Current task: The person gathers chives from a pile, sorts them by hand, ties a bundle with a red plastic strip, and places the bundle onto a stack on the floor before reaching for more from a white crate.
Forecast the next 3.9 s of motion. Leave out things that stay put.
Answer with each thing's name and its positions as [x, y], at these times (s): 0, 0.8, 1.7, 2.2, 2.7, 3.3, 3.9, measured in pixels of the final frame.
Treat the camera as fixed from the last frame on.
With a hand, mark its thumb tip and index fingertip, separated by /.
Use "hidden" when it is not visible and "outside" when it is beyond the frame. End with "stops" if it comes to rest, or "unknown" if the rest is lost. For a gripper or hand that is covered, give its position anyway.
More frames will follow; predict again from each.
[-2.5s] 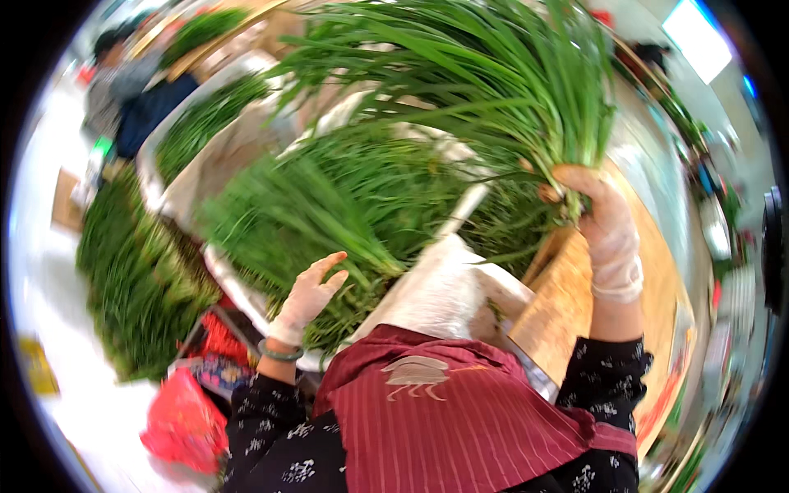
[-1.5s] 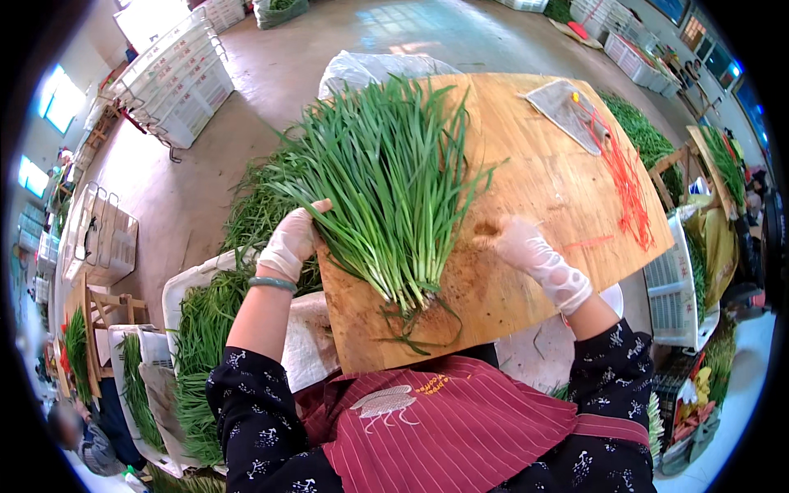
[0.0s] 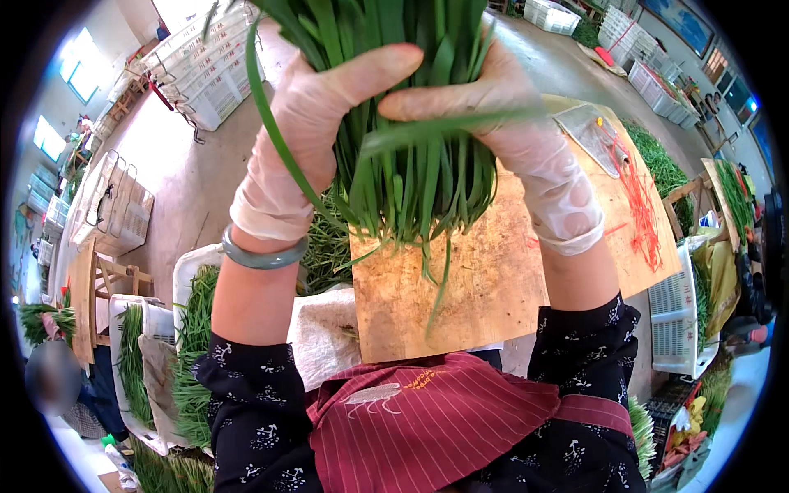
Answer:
bunch of green chives: [401, 105] [414, 106] [395, 85] [401, 116] [247, 138] [142, 193] [134, 247]
left hand: [399, 64]/[408, 41] [459, 151]/[432, 88] outside [436, 90]/[431, 76] [225, 66]/[236, 63] [88, 135]/[108, 107] [51, 228]/[56, 205]
right hand: [382, 112]/[391, 41] [408, 178]/[416, 88] [376, 128]/[439, 4] [354, 220]/[377, 114] [374, 266]/[375, 240] [223, 123]/[203, 92] [374, 249]/[363, 240]

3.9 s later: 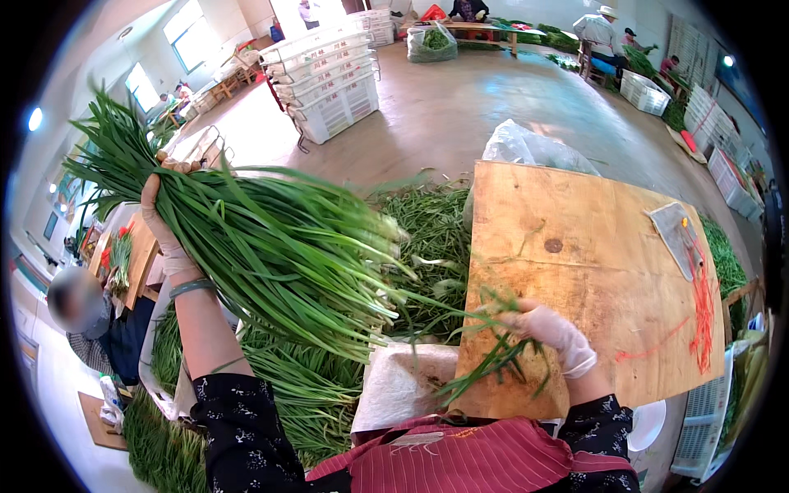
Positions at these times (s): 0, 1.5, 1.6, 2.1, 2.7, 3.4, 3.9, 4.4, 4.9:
bunch of green chives: [253, 234] [239, 262] [237, 263] [252, 248] [225, 301] [220, 301] [221, 299] [230, 304] [233, 292]
left hand: [156, 174]/[168, 153] [121, 255]/[117, 220] [119, 264]/[114, 227] [177, 239]/[190, 214] [130, 322]/[122, 288] [131, 330]/[121, 298] [136, 324]/[124, 290] [119, 315]/[115, 303] [117, 314]/[115, 299]
right hand: [499, 313]/[487, 302] [441, 211]/[441, 203] [428, 223]/[435, 204] [387, 166]/[385, 168] [438, 210]/[435, 207] [404, 210]/[403, 196] [374, 182]/[365, 186] [336, 225]/[333, 224] [327, 259]/[311, 245]

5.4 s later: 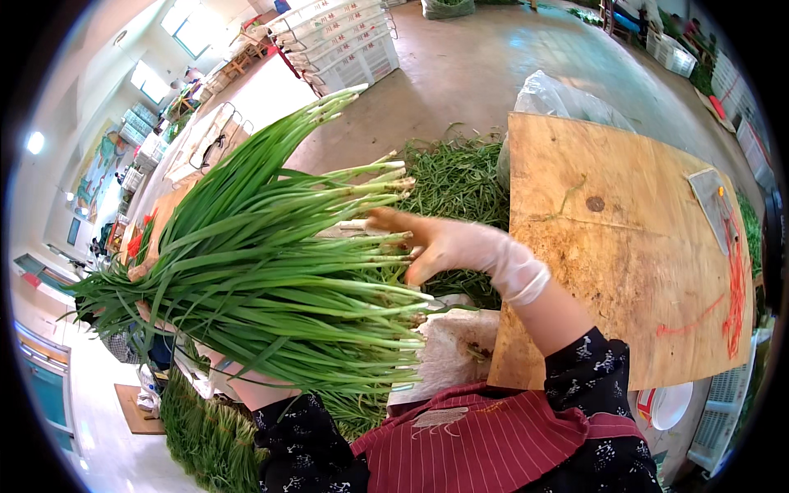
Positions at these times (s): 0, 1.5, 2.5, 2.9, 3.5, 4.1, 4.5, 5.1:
bunch of green chives: [247, 265] [259, 264] [257, 260] [243, 272] [256, 277] [263, 273] [258, 277] [268, 272]
left hand: [137, 283]/[136, 263] [153, 274]/[157, 233] [151, 300]/[153, 254] [150, 311]/[152, 266] [145, 304]/[147, 260] [134, 309]/[137, 267] [118, 316]/[117, 278] [135, 294]/[140, 256]
right hand: [395, 271]/[371, 218] [380, 283]/[364, 281] [387, 243]/[379, 235] [552, 154]/[540, 161] [351, 284]/[338, 268] [365, 217]/[358, 202] [431, 201]/[444, 170] [423, 235]/[413, 235]

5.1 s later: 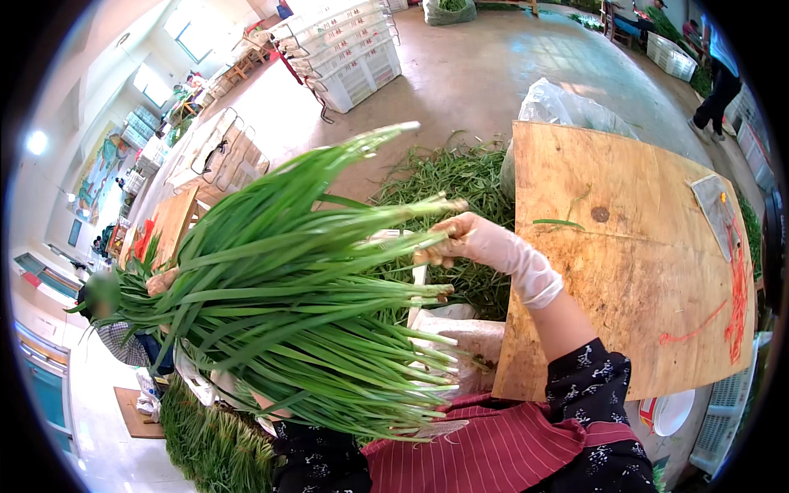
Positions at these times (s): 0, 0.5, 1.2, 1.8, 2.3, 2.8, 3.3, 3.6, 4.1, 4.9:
bunch of green chives: [271, 283] [256, 295] [294, 201] [298, 190] [297, 207] [308, 230] [309, 240] [311, 242] [302, 252] [299, 264]
left hand: [135, 304]/[140, 266] [149, 286]/[158, 250] [191, 209]/[206, 199] [212, 215]/[224, 202] [204, 244]/[221, 226] [213, 243]/[231, 222] [201, 253]/[215, 227] [208, 254]/[223, 230] [199, 266]/[212, 241] [197, 272]/[204, 245]
right hand: [430, 248]/[420, 247] [479, 225]/[468, 161] [431, 226]/[400, 220] [475, 172]/[441, 172] [534, 238]/[505, 235] [384, 219]/[383, 208] [538, 292]/[521, 296] [424, 243]/[424, 207] [588, 216]/[561, 192] [460, 290]/[442, 281]

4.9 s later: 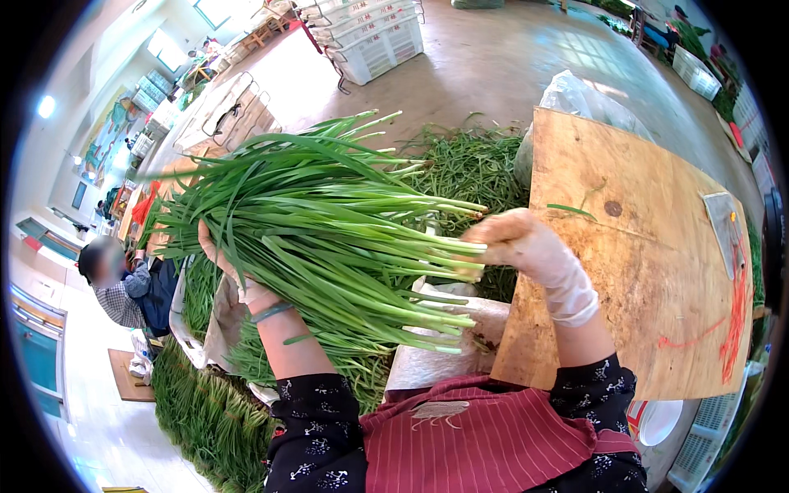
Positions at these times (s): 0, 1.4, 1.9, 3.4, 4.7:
bunch of green chives: [308, 224] [306, 190] [303, 198] [360, 94] [388, 29]
left hand: [202, 226]/[212, 199] [205, 213]/[222, 189] [194, 210]/[215, 186] [168, 68]/[195, 50] outside
right hand: [474, 260]/[457, 249] [538, 189]/[537, 175] [405, 265]/[389, 256] [495, 182]/[488, 173] [450, 222]/[458, 209]

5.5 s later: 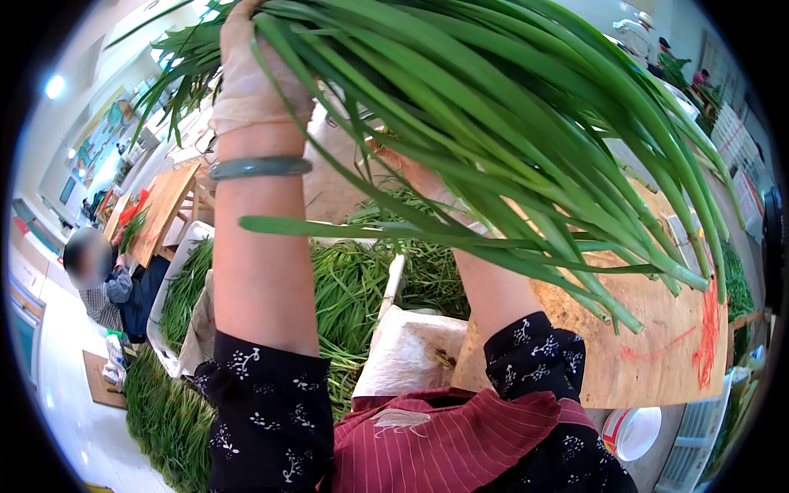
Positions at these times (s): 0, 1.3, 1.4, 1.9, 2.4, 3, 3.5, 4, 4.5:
bunch of green chives: [425, 99] [257, 178] [246, 184] [290, 124] [417, 108] [474, 146] [507, 209] [490, 272] [510, 259]
left hand: [228, 5]/outside [171, 140]/[173, 127] [158, 144]/[172, 131] [154, 98]/[175, 86] [266, 13]/[295, 9] [335, 11]/[365, 11] [431, 121]/[467, 125] [449, 213]/[466, 217] [492, 196]/[507, 196]
right hand: [409, 145]/[418, 117] [506, 317]/[505, 312] [491, 284]/[487, 281] [403, 233]/[403, 213] [408, 180]/[411, 150] [503, 249]/[500, 223] [596, 232]/[594, 211] [600, 234]/[598, 233] [574, 235]/[574, 221]

